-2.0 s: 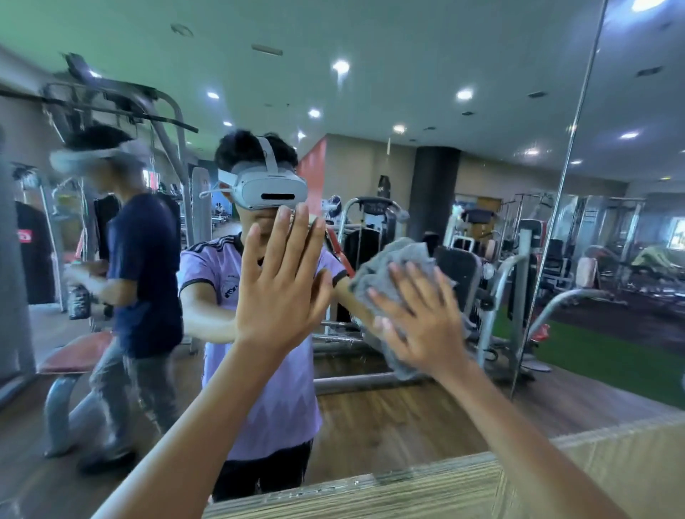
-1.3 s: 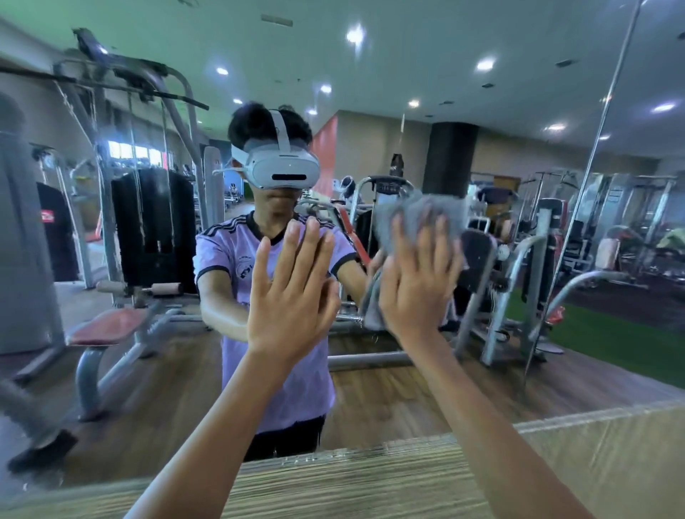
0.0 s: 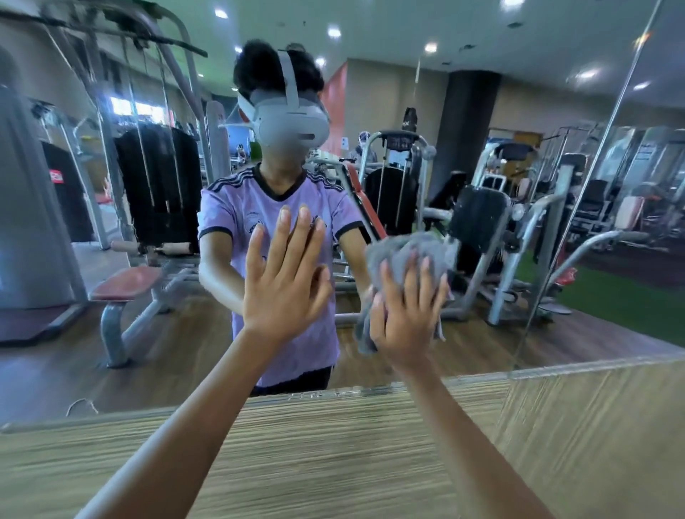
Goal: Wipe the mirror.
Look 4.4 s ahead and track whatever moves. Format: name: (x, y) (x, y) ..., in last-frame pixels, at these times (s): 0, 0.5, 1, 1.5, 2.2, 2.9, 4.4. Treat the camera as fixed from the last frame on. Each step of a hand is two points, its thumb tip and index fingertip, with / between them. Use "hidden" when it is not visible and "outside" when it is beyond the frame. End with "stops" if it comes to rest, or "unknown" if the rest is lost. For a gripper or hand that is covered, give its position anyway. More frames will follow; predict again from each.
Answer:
grey cleaning cloth: (405, 278) (400, 309) (405, 311) (448, 256) (390, 229) (497, 102) outside
left hand: (318, 262)/(311, 217) (307, 296)/(300, 257) (306, 302)/(297, 262) (313, 305)/(301, 264) (312, 205)/(301, 152) (312, 101)/(297, 27) outside
right hand: (383, 289)/(391, 254) (391, 318)/(385, 286) (387, 322)/(386, 291) (427, 253)/(441, 219) (366, 239)/(367, 202) (477, 77)/(506, 30) outside

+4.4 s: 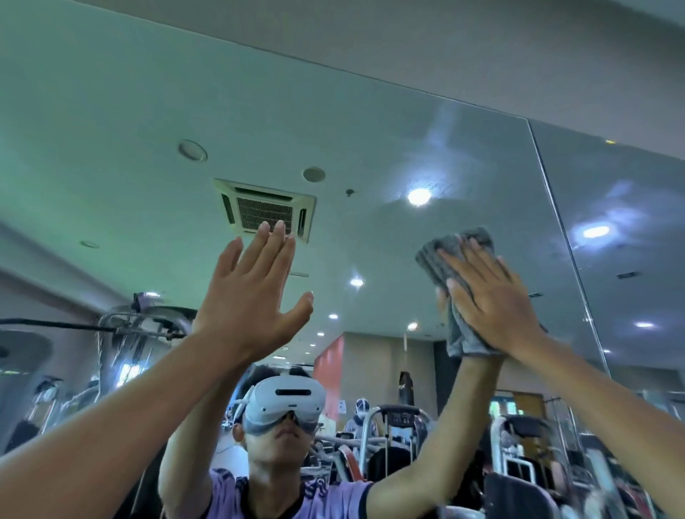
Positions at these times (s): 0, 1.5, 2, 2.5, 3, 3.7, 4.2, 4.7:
grey cleaning cloth: (462, 284) (276, 257) (274, 284) (283, 324) (309, 351) (319, 327) (292, 395) (301, 480)
left hand: (309, 290)/(286, 226) (162, 261)/(171, 201) (161, 295)/(159, 241) (163, 347)/(153, 284) (153, 365)/(148, 299) (145, 371)/(143, 305) (98, 443)/(102, 371) outside/(52, 503)
right hand: (452, 278)/(445, 243) (277, 257)/(265, 223) (274, 297)/(250, 258) (286, 325)/(266, 280) (297, 362)/(276, 316) (280, 327)/(309, 285) (268, 401)/(296, 346) outside/(288, 447)

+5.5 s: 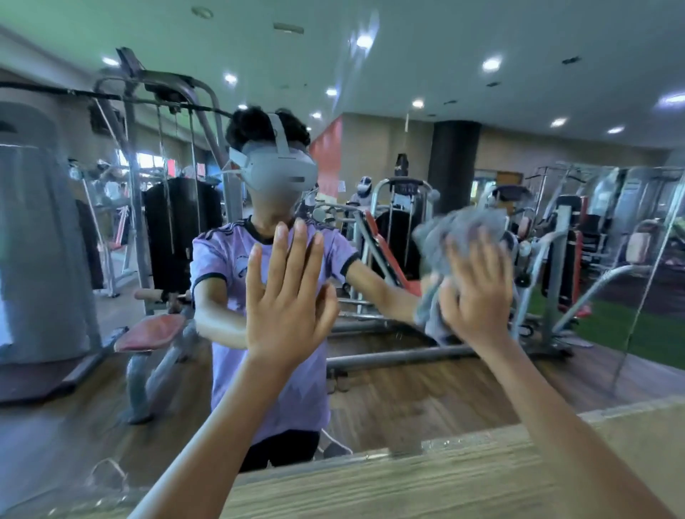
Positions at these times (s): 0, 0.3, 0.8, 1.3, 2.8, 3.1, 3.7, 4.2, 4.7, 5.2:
grey cleaning cloth: (458, 262) (403, 311) (408, 335) (417, 350) (408, 268) (359, 264) outside outside outside outside
left hand: (323, 278)/(308, 233) (314, 321)/(307, 279) (310, 340)/(302, 300) (311, 353)/(302, 314) (255, 342)/(243, 299) (266, 235)/(252, 177) outside outside outside outside
right hand: (448, 265)/(454, 223) (386, 329)/(379, 294) (402, 345)/(397, 310) (406, 369)/(395, 335) (393, 272)/(408, 230) (353, 280)/(335, 243) outside outside outside outside

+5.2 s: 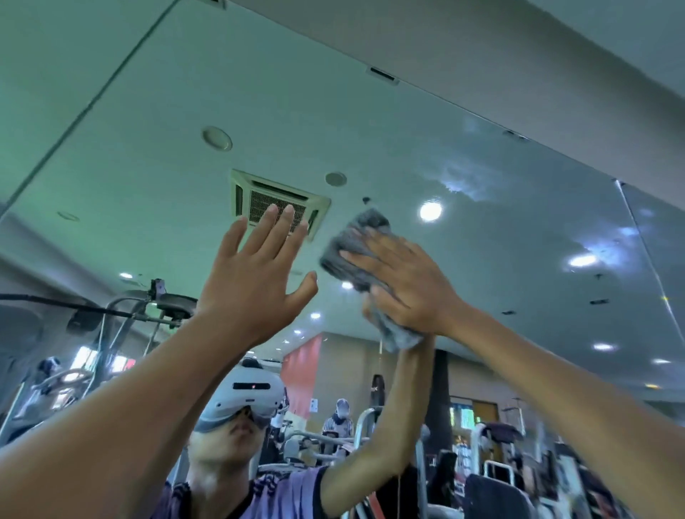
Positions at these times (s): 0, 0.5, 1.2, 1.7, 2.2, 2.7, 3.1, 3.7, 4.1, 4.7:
grey cleaning cloth: (369, 270) (368, 302) (405, 339) (395, 466) outside outside outside outside outside outside
left hand: (311, 271)/(299, 214) (297, 302)/(282, 250) (285, 418)/(271, 346) (279, 484)/(267, 404) outside/(262, 463) outside outside outside outside outside
right hand: (380, 282)/(356, 245) (367, 315)/(344, 280) (382, 361)/(373, 314) (372, 491)/(356, 427) outside outside outside outside outside outside/(425, 488)

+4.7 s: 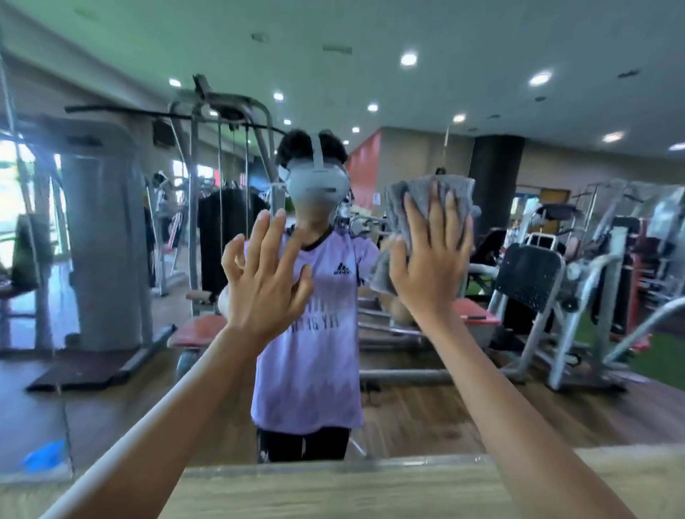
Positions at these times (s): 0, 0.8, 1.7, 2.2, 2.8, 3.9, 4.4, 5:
grey cleaning cloth: (428, 223) (406, 174) outside outside outside (222, 52) (215, 141) (229, 163)
left hand: (300, 260)/(292, 221) (294, 223)/(285, 176) outside outside outside (110, 61)/outside (137, 145)/(101, 78) (131, 209)/(106, 161)
right hand: (404, 230)/(415, 193) (400, 196)/(373, 160) outside outside outside (215, 106)/(180, 53) (221, 174)/(174, 131) (227, 177)/(202, 135)

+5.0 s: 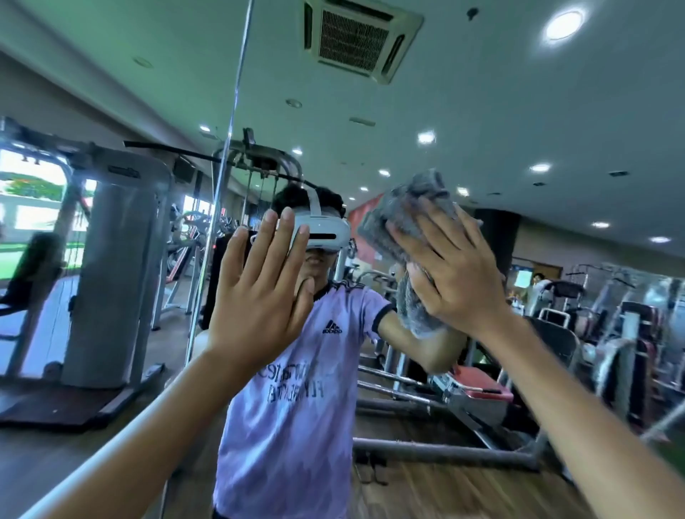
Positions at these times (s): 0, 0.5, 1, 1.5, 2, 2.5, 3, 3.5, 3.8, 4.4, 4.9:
grey cleaning cloth: (415, 238) (426, 314) (369, 389) (363, 424) (390, 419) (403, 426) (392, 395) (409, 317) (439, 283) (431, 170) (401, 167)
left hand: (306, 271)/(294, 221) (288, 325)/(281, 279) (273, 355)/(267, 311) (261, 379)/(260, 336) (256, 382)/(255, 339) (256, 387)/(257, 343) (257, 387)/(256, 343) (288, 386)/(286, 336) (295, 354)/(294, 304) (305, 198)/(305, 150) (300, 161)/(304, 112)
right hand: (408, 251)/(394, 208) (386, 345)/(379, 301) (361, 416)/(341, 377) (366, 426)/(338, 397) (383, 439)/(361, 409) (384, 443)/(387, 403) (377, 408)/(377, 369) (374, 335)/(378, 294) (439, 292)/(404, 271) (406, 195)/(394, 136) (374, 214)/(348, 168)

